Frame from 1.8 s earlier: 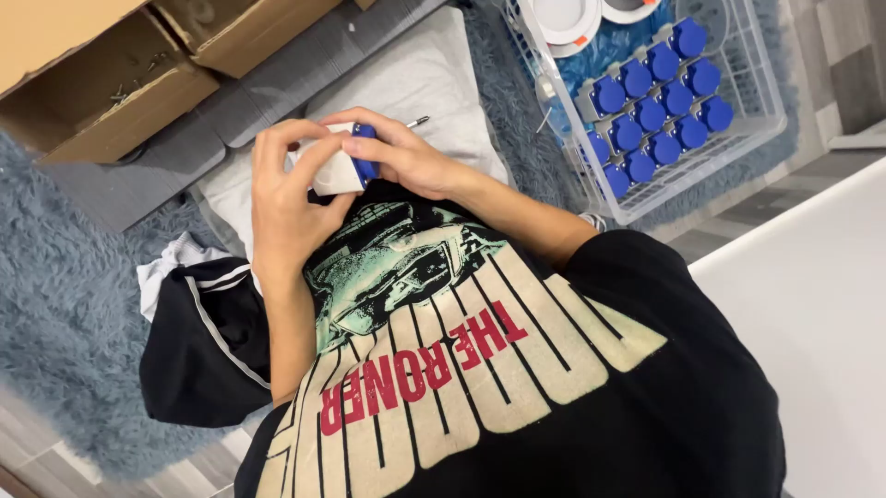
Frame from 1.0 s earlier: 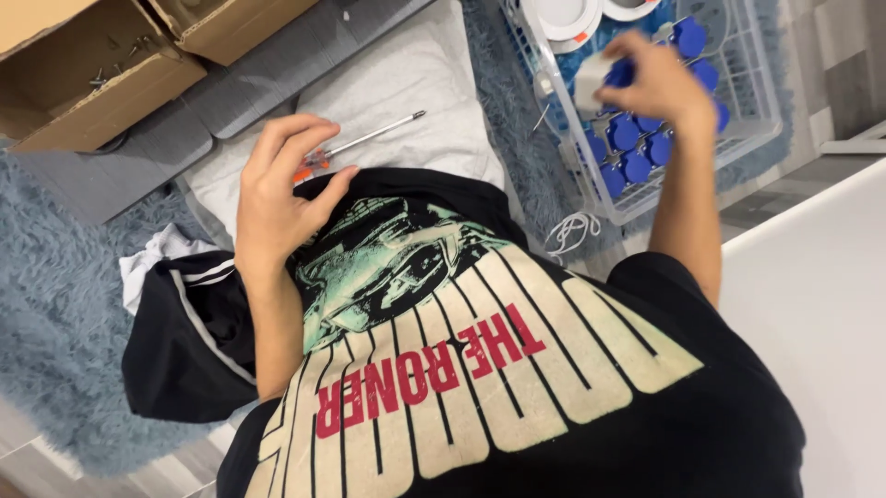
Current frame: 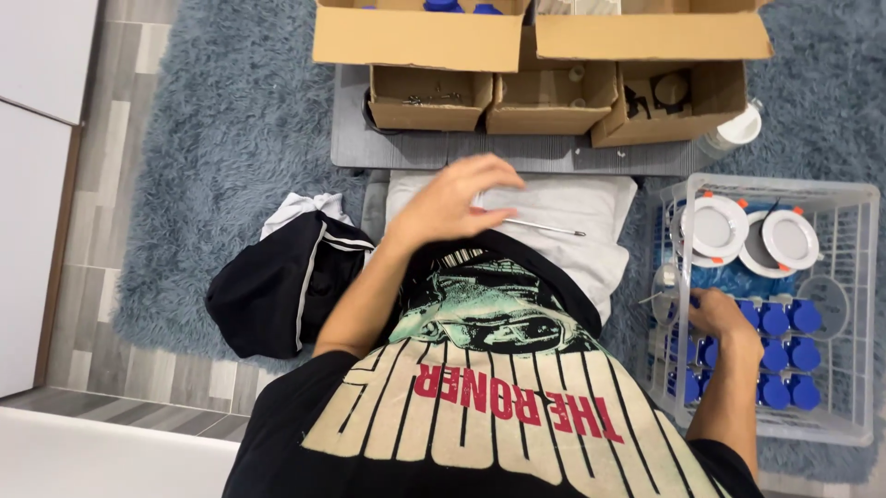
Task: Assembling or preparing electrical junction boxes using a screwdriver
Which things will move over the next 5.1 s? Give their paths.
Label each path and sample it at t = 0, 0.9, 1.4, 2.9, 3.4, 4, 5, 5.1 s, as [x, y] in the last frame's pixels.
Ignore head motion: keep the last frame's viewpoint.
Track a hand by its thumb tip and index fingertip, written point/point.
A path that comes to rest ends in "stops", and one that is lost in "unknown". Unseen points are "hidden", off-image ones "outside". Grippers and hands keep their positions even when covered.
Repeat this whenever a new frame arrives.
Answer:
blue socket lid with black insert: hidden hidden hidden [429, 20] [478, 150] stops
left hand: [512, 213]/[520, 188] [432, 12]/outside [384, 7]/[382, 20] [438, 44]/[451, 7] [472, 165]/[486, 158] [496, 172]/[489, 162] [498, 168]/[501, 140] [498, 168]/[500, 141]
right hand: [684, 309]/[685, 302] [655, 240]/[688, 219] [650, 242]/[687, 214] [694, 139]/[705, 110] [650, 78]/[651, 88] [642, 103]/[665, 92] stops

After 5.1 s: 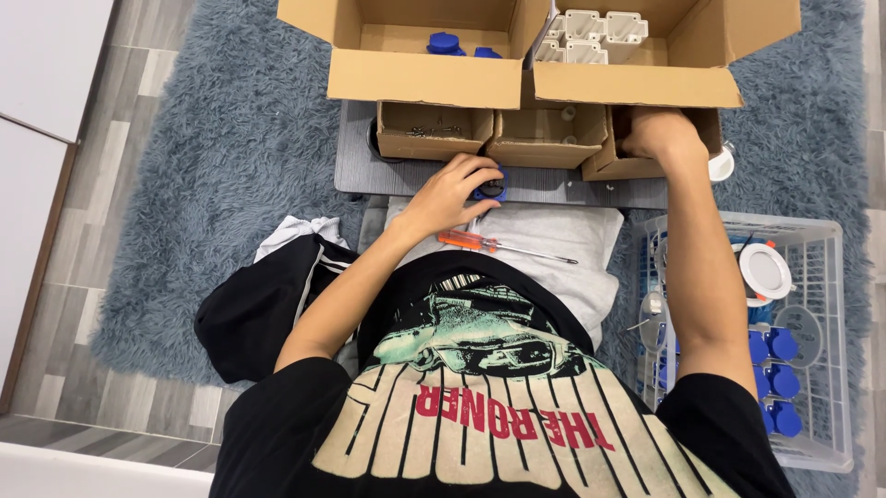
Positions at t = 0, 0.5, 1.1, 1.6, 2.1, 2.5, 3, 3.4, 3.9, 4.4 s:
blue socket lid with black insert: [491, 185] [490, 187] [489, 185] [498, 175] stops
black rubber gasket: hidden hidden [640, 129] [592, 148] [517, 195] [507, 191] [503, 180] stops
left hand: [497, 202]/[500, 177] [496, 202]/[500, 176] [493, 205]/[498, 177] [516, 201]/[519, 170] [503, 193]/[509, 191] [493, 200]/[497, 200] [488, 184]/[492, 189] [488, 186]/[491, 188] [491, 185]/[490, 186] [492, 192]/[488, 191]
right hand: [624, 145]/[645, 136] [641, 147]/[649, 140] [649, 129]/[648, 116] [611, 148]/[602, 137] [528, 196]/[525, 188] [515, 199]/[516, 198] [516, 189]/[516, 189] [513, 187]/[513, 187] [514, 183]/[515, 184] [514, 190]/[516, 189]

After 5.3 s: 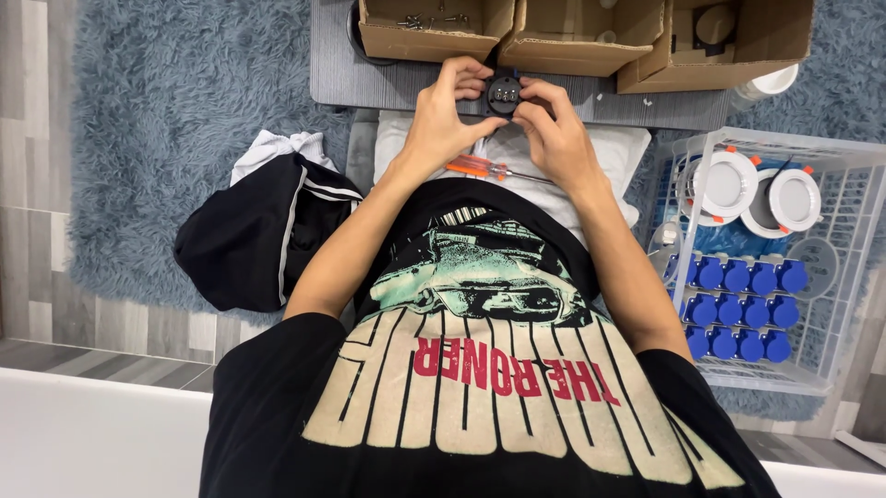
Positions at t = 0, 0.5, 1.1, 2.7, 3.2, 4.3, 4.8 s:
blue socket lid with black insert: [503, 95] [502, 100] [512, 122] [478, 126] [465, 139] [481, 178] [494, 180]
black rubber gasket: [503, 98] [503, 100] [513, 119] [493, 124] [486, 135] hidden hidden
white junction box housing: hidden hidden hidden outside outside [517, 167] [521, 172]
left hand: [501, 124]/[478, 68] [501, 124]/[479, 72] [500, 138]/[507, 103] [477, 150]/[484, 92] [472, 156]/[478, 99] [490, 189]/[480, 135] [502, 194]/[500, 143]
right hand: [517, 118]/[517, 114] [512, 118]/[515, 115] [537, 110]/[535, 104] outside outside [491, 191]/[514, 132] [491, 189]/[514, 132]

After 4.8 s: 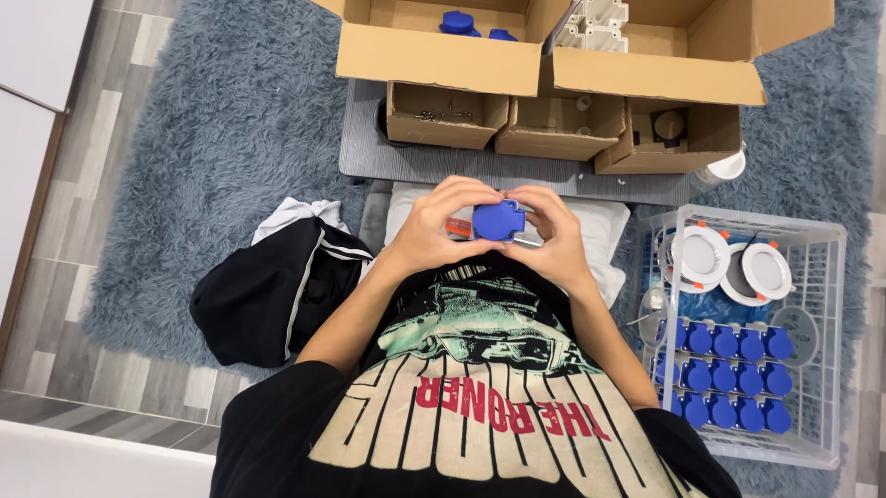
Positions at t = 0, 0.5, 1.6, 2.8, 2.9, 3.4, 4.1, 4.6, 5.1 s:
blue socket lid with black insert: [497, 220] [488, 210] [464, 200] [466, 202] [465, 200] [463, 199] [452, 192] [448, 192] [452, 201]
white junction box housing: [518, 225] [493, 205] [467, 185] stops
small grey cable gland: hidden hidden hidden hidden hidden hidden [542, 130] [484, 189] [486, 201]
left hand: [502, 244]/[499, 201] [492, 227]/[491, 183] [484, 208]/[472, 173] [479, 209]/[471, 178] [478, 209]/[470, 177] [480, 203]/[470, 173] [467, 194]/[461, 168] [462, 189]/[457, 164] [470, 202]/[466, 172]
right hand: [492, 243]/[511, 196] [482, 234]/[501, 188] [537, 129]/[549, 135] [577, 125]/[583, 114] [578, 121]/[584, 110] [569, 136]/[575, 117] [531, 140]/[531, 119] [491, 197]/[487, 182] [491, 205]/[490, 197]

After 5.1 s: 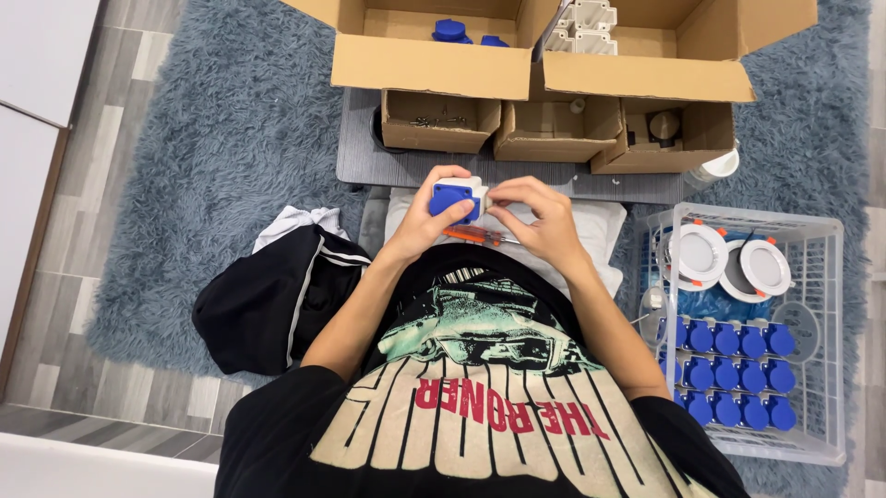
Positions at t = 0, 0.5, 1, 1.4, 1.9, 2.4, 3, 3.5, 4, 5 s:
blue socket lid with black insert: [453, 203] [474, 218] [485, 232] [452, 196] [457, 191] [467, 177] [469, 170] [470, 171] [476, 172] [478, 174]
white junction box housing: [462, 187] [475, 199] [484, 208] [462, 179] [464, 187] [466, 187] [462, 183] [464, 186] [468, 187] [473, 193]
orange-handled screwdriver: [503, 239] [503, 239] [503, 239] [503, 239] [500, 239] [493, 238] [492, 236] [532, 136] [492, 125] [548, 105]
left hand: [470, 204]/[465, 175] [496, 233]/[481, 186] [505, 241]/[489, 192] [479, 216]/[466, 170] [480, 216]/[467, 168] [488, 199]/[469, 157] [489, 191]/[468, 152] [490, 193]/[468, 154] [495, 195]/[472, 158] [449, 164]/[436, 137]
right hand: [491, 206]/[490, 198] [500, 209]/[502, 200] [507, 198]/[499, 206] [491, 237]/[490, 230] [512, 252]/[508, 244] [488, 244]/[486, 229] [488, 247]/[477, 223] [551, 138]/[626, 97] [501, 123]/[534, 81] [581, 94]/[633, 62]

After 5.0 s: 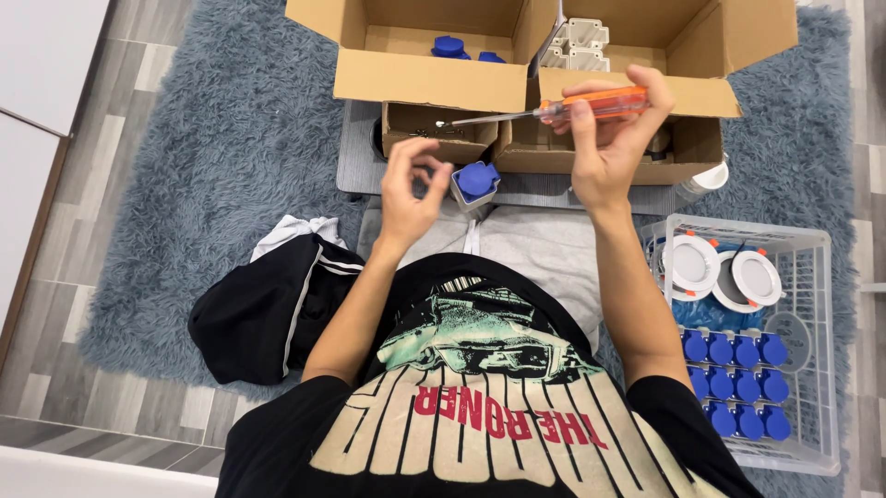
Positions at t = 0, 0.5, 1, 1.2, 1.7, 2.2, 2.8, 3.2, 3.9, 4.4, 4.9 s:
orange-handled screwdriver: [547, 111] [541, 123] [559, 114] [562, 114] [553, 119] [561, 127] [574, 121] [547, 124] [525, 125] [515, 130] [518, 134]
small metal screw: [440, 125] [425, 141] [438, 128] [436, 126] [425, 124] [443, 143] [490, 172] [493, 172] [494, 179] stops
left hand: [448, 170]/[436, 145] [423, 156]/[421, 131] [432, 136]/[429, 127] [434, 135]/[426, 127] [421, 132]/[411, 129] [436, 149]/[433, 146] [491, 189]/[484, 171] [487, 200]/[486, 167] [491, 209]/[487, 170] stops
right hand: [577, 102]/[626, 72] [581, 112]/[632, 81] [607, 103]/[661, 76] [613, 103]/[668, 76] [596, 117]/[652, 89] [586, 130]/[659, 84] [605, 97]/[675, 51] [566, 104]/[607, 54] [523, 107]/[553, 47] [534, 128]/[531, 52] [495, 112]/[535, 41]

